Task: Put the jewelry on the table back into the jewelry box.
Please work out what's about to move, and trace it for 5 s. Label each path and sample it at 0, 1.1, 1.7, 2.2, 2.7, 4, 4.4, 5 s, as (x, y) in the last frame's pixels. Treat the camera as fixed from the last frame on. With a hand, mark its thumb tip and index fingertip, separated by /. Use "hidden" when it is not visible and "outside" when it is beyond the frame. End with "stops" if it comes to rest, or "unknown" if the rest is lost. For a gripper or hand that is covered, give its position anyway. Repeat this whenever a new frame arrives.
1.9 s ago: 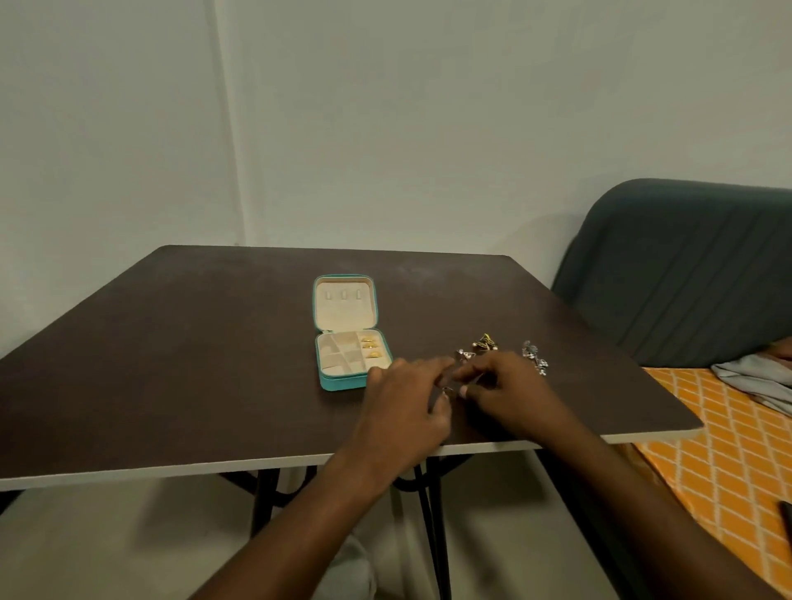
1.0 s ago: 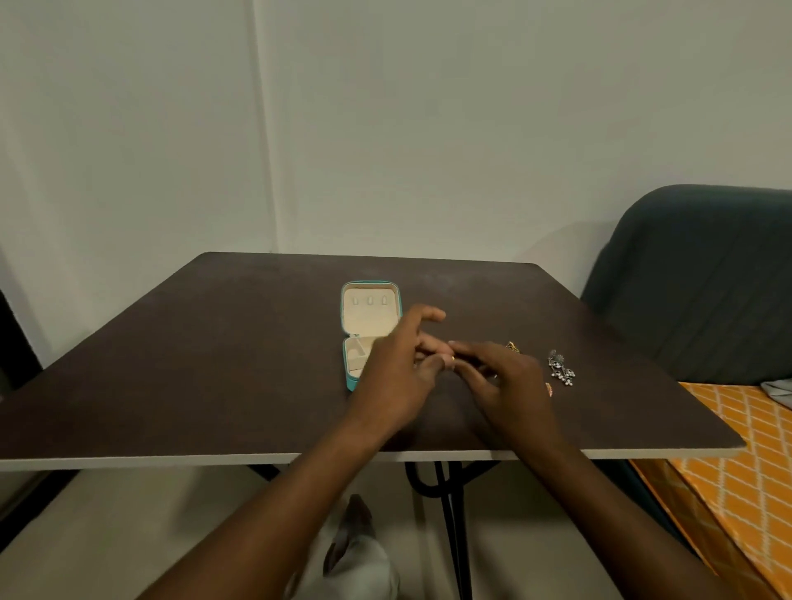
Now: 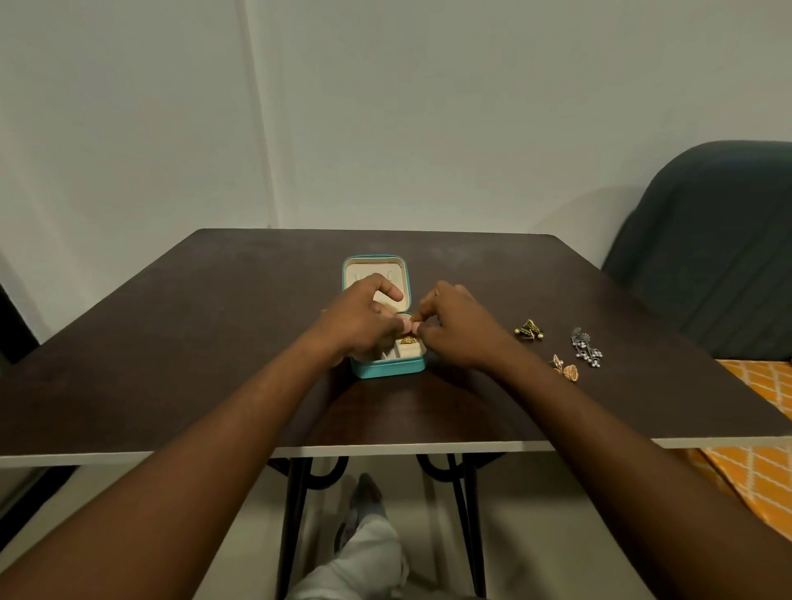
left hand: (411, 324)/(400, 299) (399, 326)/(392, 309) (404, 331)/(394, 312) (388, 332)/(388, 309) (383, 329)/(384, 297) (400, 332)/(391, 304) (381, 316)/(380, 295) (429, 347)/(436, 336)
right hand: (416, 321)/(409, 320) (413, 321)/(403, 332) (404, 331)/(405, 312) (409, 330)/(404, 324) (415, 325)/(408, 321) (411, 330)/(409, 333) (429, 317)/(417, 322) (445, 337)/(439, 335)

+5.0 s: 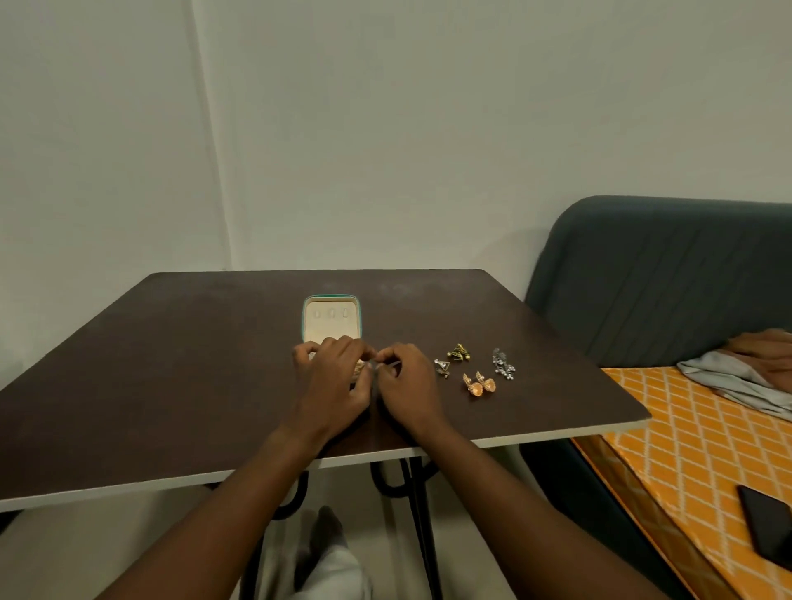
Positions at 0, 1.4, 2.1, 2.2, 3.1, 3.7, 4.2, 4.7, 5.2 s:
orange teardrop earring: (486, 384) (460, 347) (319, 347) (312, 352) (320, 358) (317, 359) (316, 360) hidden hidden
left hand: (367, 371)/(372, 362) (453, 338)/(469, 350) (308, 339)/(310, 335) (299, 344)/(304, 341) (309, 350)/(312, 353) (305, 360)/(314, 354) stops
right hand: (381, 363)/(375, 361) (464, 345)/(460, 342) (323, 356)/(319, 344) (314, 357)/(312, 347) (330, 356)/(325, 356) (322, 364)/(312, 361) (323, 362)/(315, 355) (322, 373)/(317, 366) (320, 375)/(315, 370)

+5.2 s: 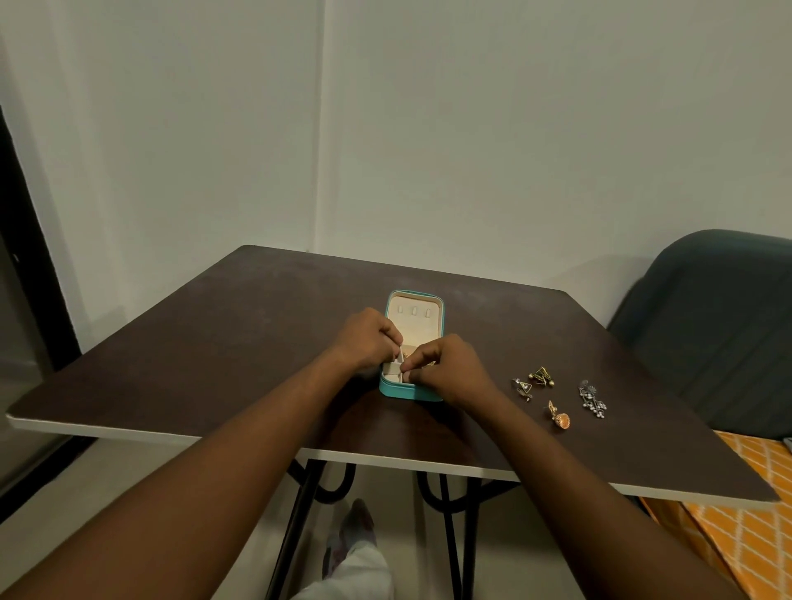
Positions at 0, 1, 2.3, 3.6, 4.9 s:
orange teardrop earring: (559, 418) (574, 422) (411, 358) (433, 363) (433, 363)
left hand: (391, 352)/(399, 347) (562, 419)/(569, 412) (399, 348)/(405, 346) (509, 377)/(516, 368) (515, 372)/(519, 370)
right hand: (407, 374)/(401, 368) (574, 420)/(566, 405) (419, 355)/(416, 350) (553, 384)/(536, 377) (517, 381)/(515, 371)

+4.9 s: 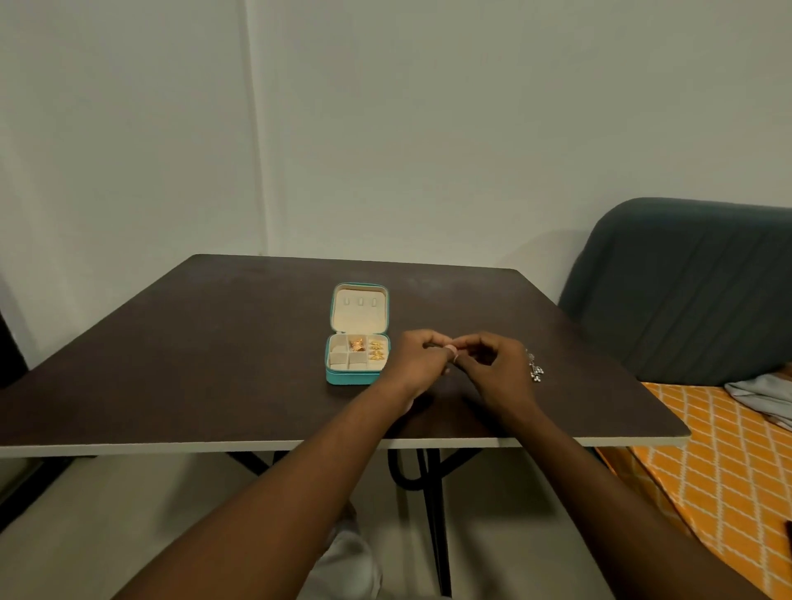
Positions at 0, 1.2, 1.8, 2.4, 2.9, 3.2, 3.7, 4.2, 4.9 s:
small silver earring: (453, 354) (338, 340) (346, 346) stops
small silver earring: (468, 361) (468, 361) (459, 357) (450, 352) (362, 335) (341, 342) (357, 340) (342, 347) (342, 347)
left hand: (453, 346)/(457, 345) (333, 334)/(337, 338) (460, 360)/(460, 356) (450, 353)/(452, 337) (354, 331)/(350, 302) (340, 334)/(333, 310) (348, 332)/(348, 307) (463, 355)/(464, 331) (479, 364)/(480, 334)
right hand: (455, 354)/(452, 345) (353, 333)/(349, 327) (456, 358)/(446, 355) (455, 357)/(448, 348) (370, 327)/(370, 318) (350, 335)/(345, 328) (369, 336)/(359, 329) (488, 346)/(477, 339) (484, 359)/(479, 357)

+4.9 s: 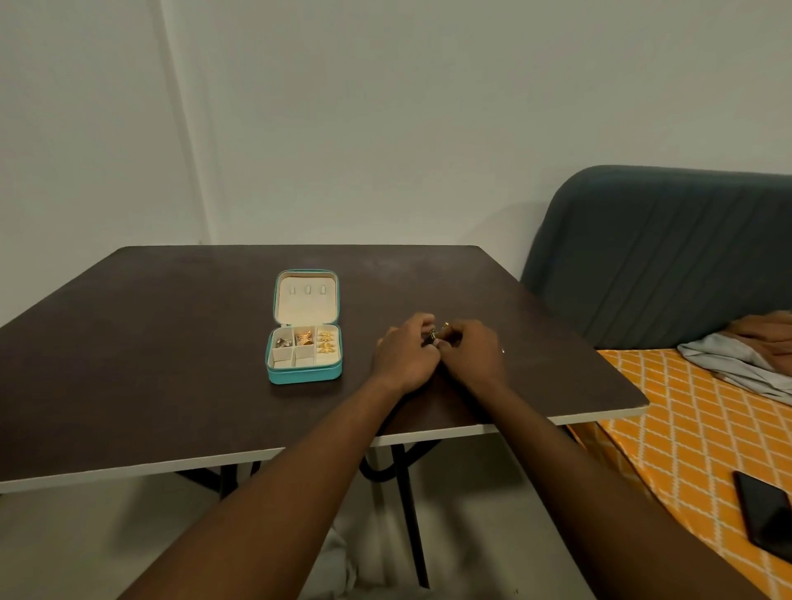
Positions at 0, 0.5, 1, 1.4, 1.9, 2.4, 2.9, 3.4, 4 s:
antique gold bell earring: (433, 339) (412, 340) (291, 335) (267, 356) (281, 361) stops
antique gold bell earring: (434, 335) (434, 335) (434, 335) (434, 335) (434, 335) (441, 334) (447, 333) (424, 310) (293, 347)
left hand: (434, 349)/(434, 317) (407, 333)/(411, 311) (289, 321)/(278, 292) (268, 347)/(257, 313) (277, 352)/(272, 331) (397, 321)/(405, 310) (438, 345)/(434, 312) (421, 313)/(419, 296) (285, 339)/(288, 315)
right hand: (439, 343)/(434, 342) (416, 342)/(412, 335) (300, 334)/(295, 320) (277, 350)/(275, 343) (297, 352)/(293, 348) (424, 322)/(419, 318) (449, 333)/(451, 335) (423, 319)/(426, 309) (306, 341)/(306, 329)

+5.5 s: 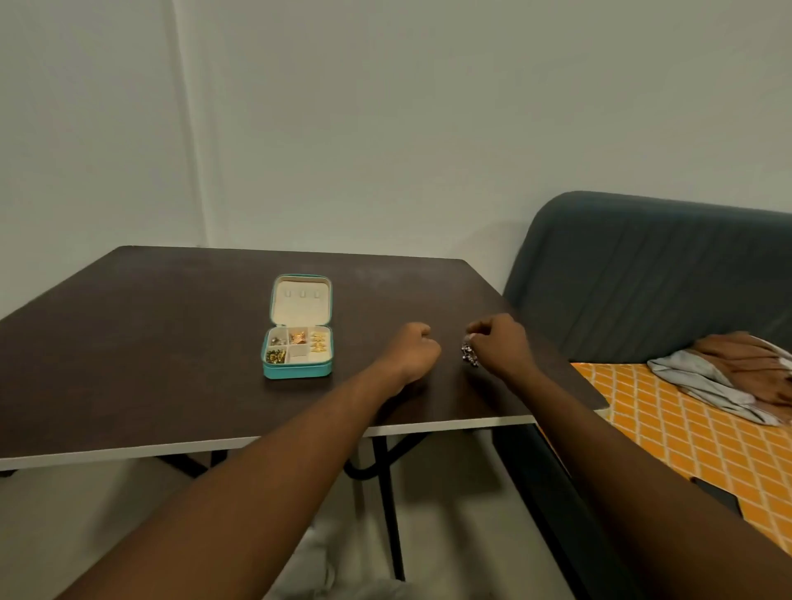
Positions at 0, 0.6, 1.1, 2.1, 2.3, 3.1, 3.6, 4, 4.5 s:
silver dangling earring: (468, 350) (472, 342) (468, 338) (341, 313) (299, 320) (296, 344) (294, 358) stops
silver dangling earring: (473, 360) (473, 360) (473, 360) (473, 360) (473, 360) (473, 360) (473, 360) (474, 353) (447, 327)
left hand: (434, 348)/(428, 329) (461, 345)/(475, 348) (458, 345)/(473, 338) (325, 312)/(342, 296) (287, 323)/(301, 299) (298, 330)/(302, 320) (444, 306)/(449, 331) (463, 306)/(455, 335) (440, 298)/(441, 315)
right hand: (475, 337)/(466, 334) (484, 342)/(470, 348) (475, 336)/(466, 336) (353, 305)/(344, 302) (316, 313)/(299, 306) (330, 323)/(327, 321) (481, 337)/(471, 341) (485, 340)/(478, 343) (453, 332)/(446, 316)

